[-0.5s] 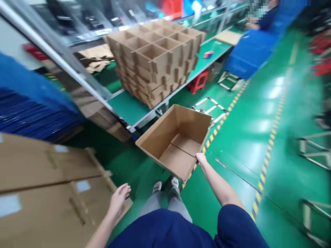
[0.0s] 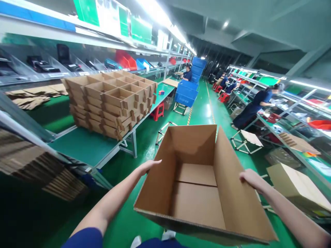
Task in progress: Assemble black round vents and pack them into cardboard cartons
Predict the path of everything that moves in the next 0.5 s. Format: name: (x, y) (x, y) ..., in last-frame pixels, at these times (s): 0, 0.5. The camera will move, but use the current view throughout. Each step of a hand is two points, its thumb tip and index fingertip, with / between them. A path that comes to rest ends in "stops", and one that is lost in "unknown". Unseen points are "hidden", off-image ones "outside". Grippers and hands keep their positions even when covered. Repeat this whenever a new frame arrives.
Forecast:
open cardboard carton: (195, 183) (225, 151)
left hand: (164, 162)/(162, 164) (198, 148)/(196, 146)
right hand: (240, 179)/(244, 181) (260, 143)/(262, 145)

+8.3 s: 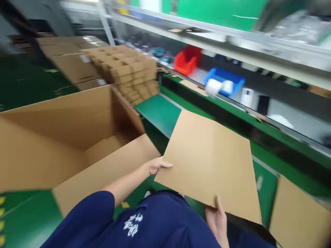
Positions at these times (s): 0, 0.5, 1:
flat cardboard sheet: (211, 163) (17, 167) (82, 145)
left hand: (172, 169)/(177, 164) outside (36, 193)/(53, 181)
right hand: (218, 196)/(214, 191) (90, 162)/(92, 160) (97, 148)/(96, 147)

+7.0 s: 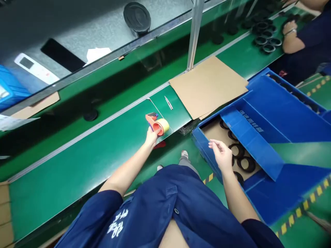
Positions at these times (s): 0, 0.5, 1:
red and blue tape dispenser: (157, 125) (169, 122) (164, 137)
left hand: (162, 129)/(157, 124) (177, 125)/(168, 119) (163, 139)/(165, 136)
right hand: (213, 144)/(210, 142) (187, 124)/(184, 124) (168, 127)/(157, 131)

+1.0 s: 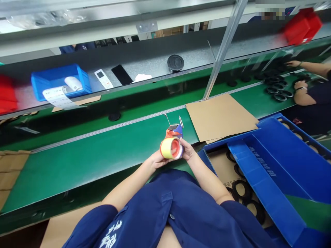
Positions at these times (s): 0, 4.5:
red and blue tape dispenser: (172, 144) (160, 211)
left hand: (171, 146)/(173, 145) (157, 216)/(159, 218)
right hand: (179, 136)/(168, 138) (156, 212)/(155, 210)

